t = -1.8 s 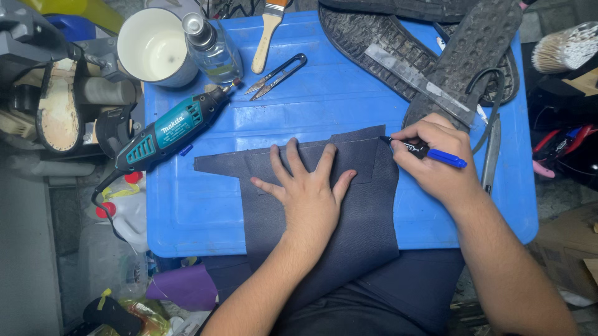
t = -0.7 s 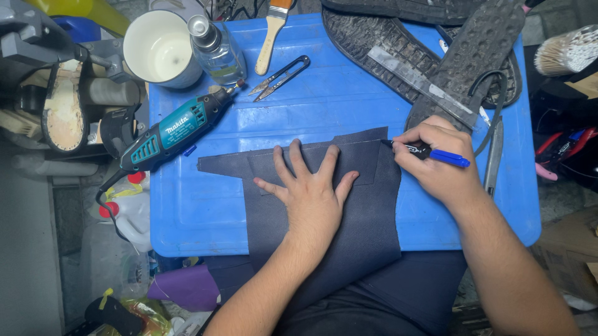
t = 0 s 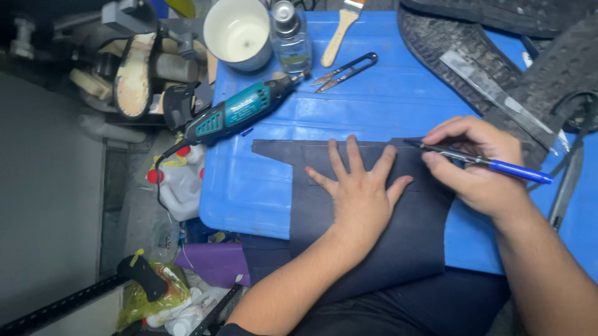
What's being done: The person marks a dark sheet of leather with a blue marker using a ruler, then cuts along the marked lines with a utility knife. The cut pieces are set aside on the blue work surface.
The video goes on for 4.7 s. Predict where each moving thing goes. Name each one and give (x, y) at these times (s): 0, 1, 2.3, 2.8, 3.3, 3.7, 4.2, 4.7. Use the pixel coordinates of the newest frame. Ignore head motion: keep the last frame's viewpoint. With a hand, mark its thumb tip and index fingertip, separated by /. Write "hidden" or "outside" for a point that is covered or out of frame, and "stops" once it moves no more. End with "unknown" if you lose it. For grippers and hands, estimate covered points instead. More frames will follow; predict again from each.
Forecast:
blue-capped marker: (477, 161) (322, 116) (329, 160) (324, 166) (379, 151) (540, 203) (592, 202) (594, 203)
small dark leather template strip: (360, 166) (355, 154) (347, 149) (346, 150) (348, 161) (318, 156) (283, 124) (285, 119)
left hand: (409, 183)/(391, 149) (404, 183)/(383, 158) (390, 189)/(391, 170) (390, 188)/(391, 160) (389, 187)/(376, 150) (297, 161)/(288, 148) (334, 135)/(344, 123) (408, 137)/(407, 129)
right hand: (427, 154)/(431, 140) (304, 138)/(304, 129) (309, 185)/(309, 177) (311, 189)/(310, 179) (338, 156)/(330, 144) (518, 176)/(514, 170) (560, 181)/(589, 175) (564, 178)/(589, 173)

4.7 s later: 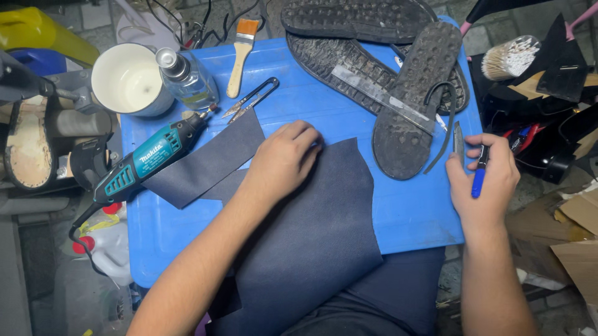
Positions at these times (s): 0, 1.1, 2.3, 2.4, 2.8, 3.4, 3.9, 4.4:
blue-capped marker: (480, 169) (411, 156) (393, 202) (393, 202) (392, 201) (392, 200) (398, 198) (410, 197)
clear plastic ruler: (384, 97) (325, 192) (344, 192) stops
left hand: (319, 149)/(316, 142) (318, 200)/(333, 167) (346, 202)/(343, 150) (346, 204)/(343, 149) (347, 205)/(346, 148) (347, 202)/(347, 155) stops
right hand: (454, 153)/(470, 145) (385, 142)/(385, 135) (367, 192)/(372, 184) (370, 192)/(372, 183) (375, 187)/(372, 181) (379, 187)/(373, 181) (378, 183)/(370, 172) (385, 184)/(383, 165)

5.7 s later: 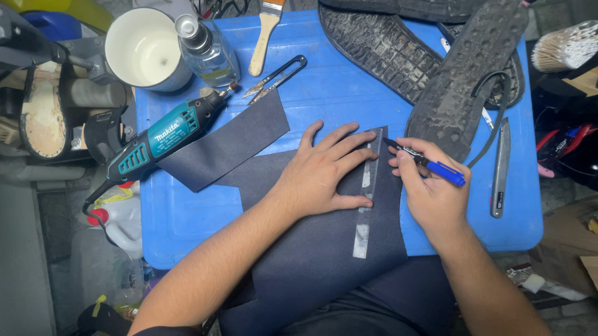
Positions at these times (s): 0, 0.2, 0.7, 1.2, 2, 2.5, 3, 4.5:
blue-capped marker: (423, 161) (422, 161) (413, 208) (422, 166) (412, 214) (418, 143) (414, 214) (310, 191)
clear plastic ruler: (367, 193) (367, 193) (367, 192) (368, 194) (368, 193) (369, 193) (368, 193) (264, 235)
left hand: (369, 209)/(371, 155) (370, 207)/(372, 153) (370, 207)/(371, 153) (370, 208)/(372, 154) (371, 209)/(372, 154) (371, 210)/(372, 154) (371, 211)/(373, 153) (273, 245)/(238, 193)
right hand: (401, 153)/(398, 139) (400, 154)/(398, 139) (391, 199)/(391, 185) (397, 163)/(395, 153) (387, 203)/(389, 192) (396, 140)/(394, 130) (391, 204)/(389, 193) (294, 204)/(284, 185)

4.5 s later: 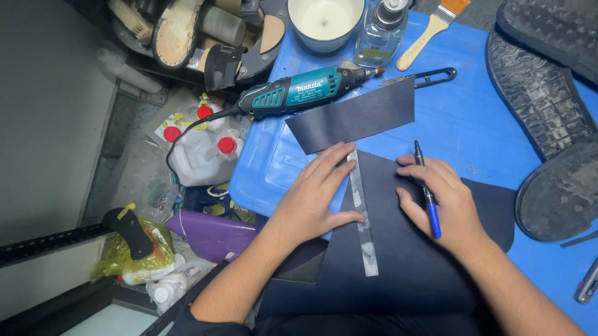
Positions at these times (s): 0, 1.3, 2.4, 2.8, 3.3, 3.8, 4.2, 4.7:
blue-capped marker: (427, 189) (445, 162) (454, 158) (455, 158) (455, 158) (419, 169) (415, 171) (414, 171)
left hand: (363, 223)/(354, 162) (370, 220)/(358, 162) (364, 228)/(363, 176) (359, 229)/(363, 177) (361, 229)/(363, 175) (361, 229)/(360, 172) stops
right hand: (400, 195)/(403, 173) (423, 155)/(410, 148) (432, 151)/(421, 146) (434, 152)/(422, 147) (433, 152)/(421, 148) (396, 167)/(390, 156) stops

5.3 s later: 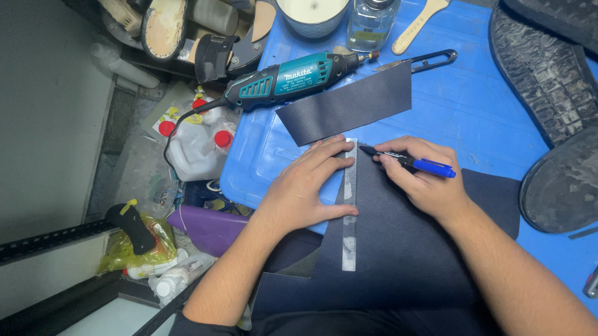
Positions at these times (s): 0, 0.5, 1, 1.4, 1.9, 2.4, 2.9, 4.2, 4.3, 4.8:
blue-capped marker: (407, 161) (406, 160) (408, 161) (404, 167) (403, 155) (390, 193) (395, 146) (393, 186) (390, 194) (393, 159)
right hand: (384, 159)/(378, 148) (384, 159)/(377, 147) (384, 159)/(377, 148) (383, 164)/(377, 153) (379, 161)/(377, 160) (364, 198)/(368, 196) (371, 150)/(371, 147) (364, 184)/(372, 184) (361, 197)/(372, 198) (368, 158)/(368, 156)

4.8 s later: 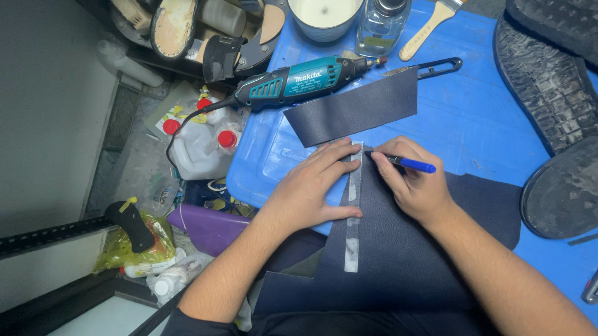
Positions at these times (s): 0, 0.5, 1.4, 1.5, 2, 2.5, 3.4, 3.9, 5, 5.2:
blue-capped marker: (400, 161) (399, 195) (516, 211) (520, 206) (524, 177) (513, 210) (533, 227) (535, 227) outside (595, 173)
clear plastic ruler: (354, 206) (354, 206) (323, 170) (325, 170) (361, 173) (451, 189) (424, 191) (426, 192) (506, 125) (498, 122)
small dark leather template strip: (352, 108) (352, 108) (352, 108) (352, 108) (352, 108) (352, 108) (352, 108) (352, 108) (369, 114) (369, 108)
left hand: (361, 216)/(357, 166) (361, 216)/(358, 165) (320, 195)/(316, 168) (318, 193)/(317, 168) (344, 179)/(347, 171) (432, 184)/(439, 177) (368, 181)/(377, 177) (366, 182)/(375, 178) (377, 121)/(378, 95) (383, 120)/(386, 90)
right hand: (376, 159)/(376, 156) (370, 197)/(374, 199) (483, 205)/(501, 197) (486, 205)/(507, 196) (484, 175)/(511, 174) (484, 205)/(493, 199) (498, 216)/(507, 213) (495, 219)/(512, 216) (577, 162)/(595, 166) (566, 158)/(578, 161)

